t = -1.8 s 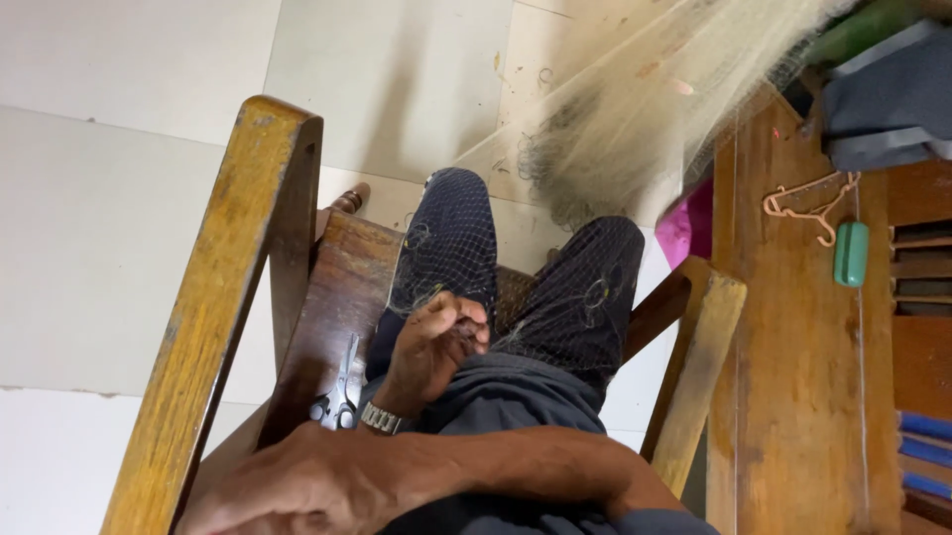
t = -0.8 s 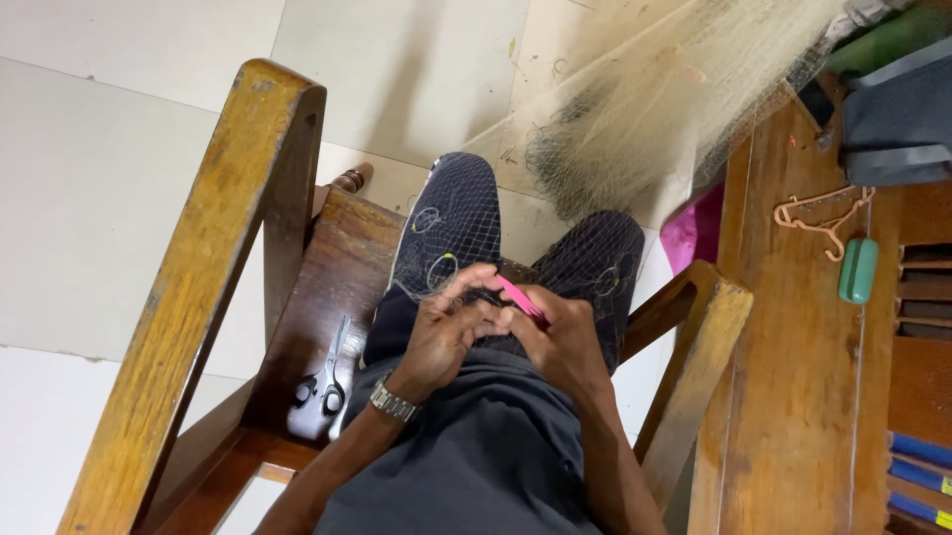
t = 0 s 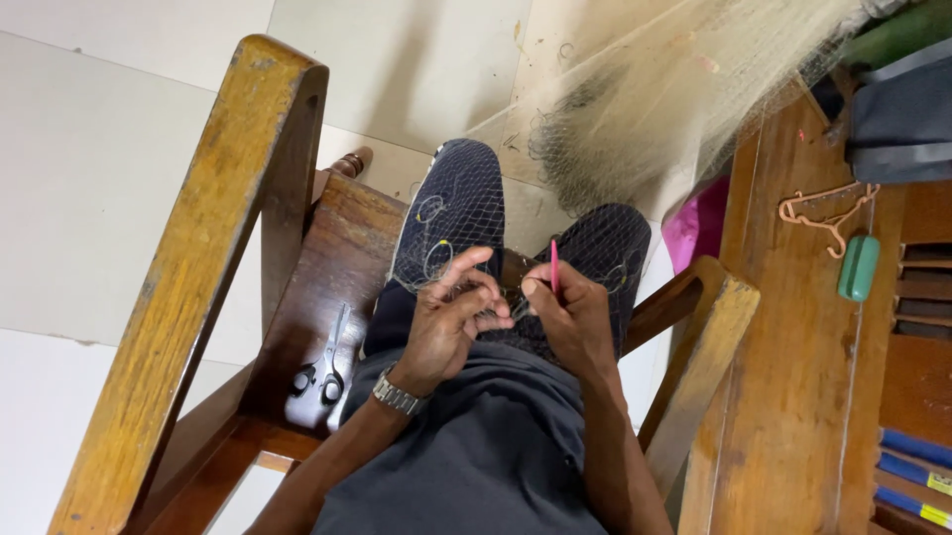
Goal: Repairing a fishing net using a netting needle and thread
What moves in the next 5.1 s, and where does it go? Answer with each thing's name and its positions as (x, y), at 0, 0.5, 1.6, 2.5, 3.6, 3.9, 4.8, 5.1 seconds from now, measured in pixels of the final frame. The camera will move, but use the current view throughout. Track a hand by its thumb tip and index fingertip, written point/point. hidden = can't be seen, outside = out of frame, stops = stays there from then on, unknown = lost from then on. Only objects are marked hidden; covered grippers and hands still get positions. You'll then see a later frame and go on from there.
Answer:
pink netting needle: (555, 269) (524, 286) (503, 334) (593, 333) (530, 287) (464, 313) (117, 400) (108, 412)
left hand: (489, 292)/(490, 253) (487, 297)/(489, 254) (477, 282)/(471, 255) (465, 273)/(458, 250) (480, 288)/(475, 261) (484, 292)/(482, 270) (454, 292)/(450, 276) (443, 283)/(438, 264)
right hand: (528, 287)/(523, 292) (506, 297)/(505, 296) (488, 339)/(488, 319) (593, 350)/(578, 314) (550, 284)/(546, 285) (482, 309)/(478, 301) (185, 384)/(170, 355) (180, 389)/(162, 363)

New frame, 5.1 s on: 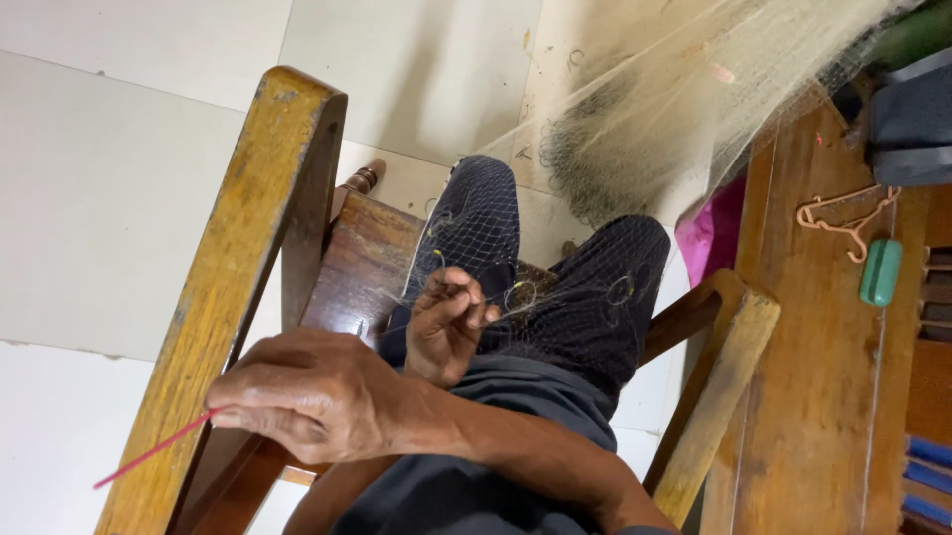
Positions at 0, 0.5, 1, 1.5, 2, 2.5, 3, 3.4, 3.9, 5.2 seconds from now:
pink netting needle: (159, 447) (208, 344) (459, 116) (423, 91) (403, 100) (243, 214) (565, 260) (530, 334) (531, 334) (523, 304)
fine mesh fishing net: (479, 250) (482, 255) (464, 257) (448, 257) (442, 257) (483, 255) (482, 266) (486, 261) stops
left hand: (464, 299)/(460, 281) (480, 313)/(456, 294) (478, 324)/(471, 276) (482, 318)/(469, 272) (485, 316)/(470, 274) (478, 315)/(467, 282) (490, 318)/(488, 289) (500, 319)/(501, 287) (502, 320)/(503, 289) (514, 320)/(511, 288)
right hand: (224, 423)/(206, 397) (261, 343)/(246, 345) (457, 135)/(442, 132) (420, 115)/(407, 109) (400, 119)/(388, 113) (288, 262)/(256, 248) (579, 281)/(572, 264) (552, 350)/(548, 335) (545, 343)/(544, 330) (520, 298)/(523, 296)

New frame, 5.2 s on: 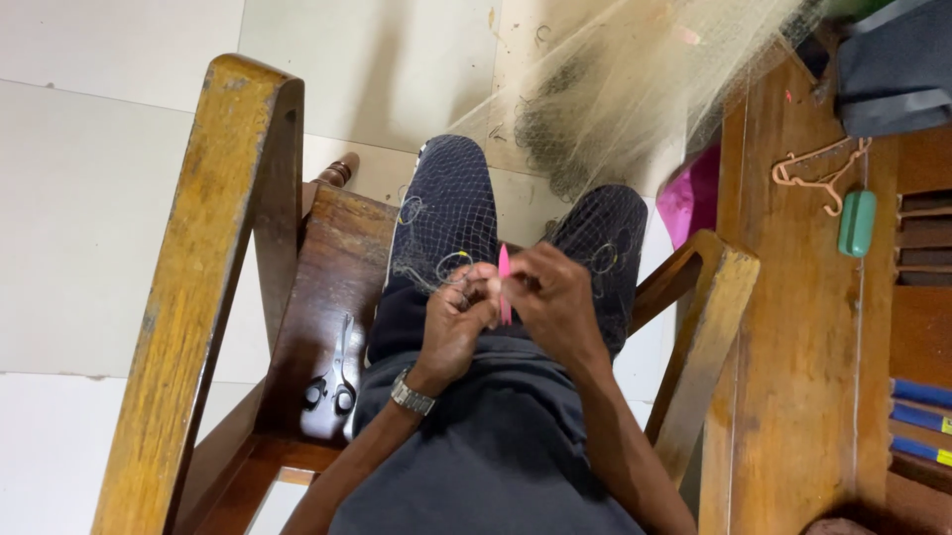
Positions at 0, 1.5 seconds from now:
pink netting needle: (504, 284) (581, 102)
left hand: (498, 302)/(492, 270) (469, 305)/(465, 281)
right hand: (500, 278)/(504, 276) (606, 59)/(575, 45)

